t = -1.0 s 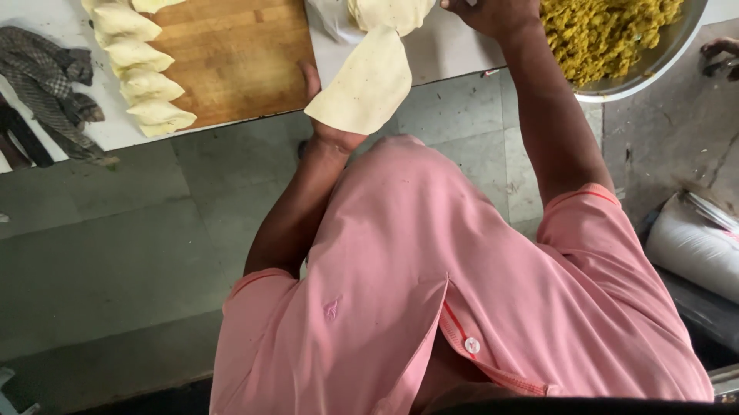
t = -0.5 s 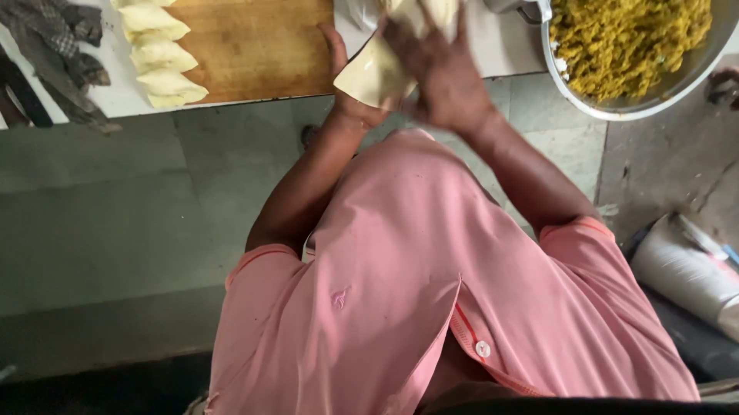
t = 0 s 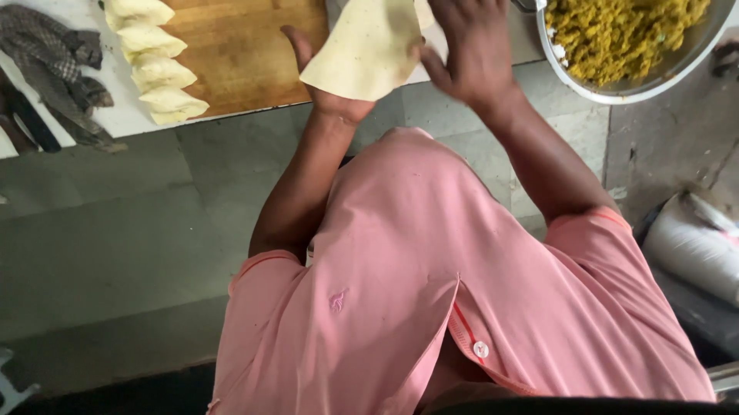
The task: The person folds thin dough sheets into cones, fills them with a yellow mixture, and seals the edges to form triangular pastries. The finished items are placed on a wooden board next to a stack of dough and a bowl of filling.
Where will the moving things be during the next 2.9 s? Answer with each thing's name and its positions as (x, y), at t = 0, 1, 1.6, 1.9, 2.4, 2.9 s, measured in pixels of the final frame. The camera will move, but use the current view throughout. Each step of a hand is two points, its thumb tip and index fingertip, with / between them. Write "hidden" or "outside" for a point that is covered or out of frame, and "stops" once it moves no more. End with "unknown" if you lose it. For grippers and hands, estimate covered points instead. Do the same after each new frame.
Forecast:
thin pale dough sheet: (365, 52) (402, 62) (436, 58) (435, 40) (432, 39) (460, 36)
left hand: (288, 27)/(371, 1) (352, 17)/(435, 11) (414, 53)/(431, 26) (393, 32)/(418, 3) (411, 20)/outside (459, 30)/(472, 10)
right hand: (402, 69)/(416, 7) (450, 50)/(420, 50) (431, 63)/(427, 57) (426, 52)/(421, 41) (462, 34)/(417, 21) (461, 35)/(449, 26)

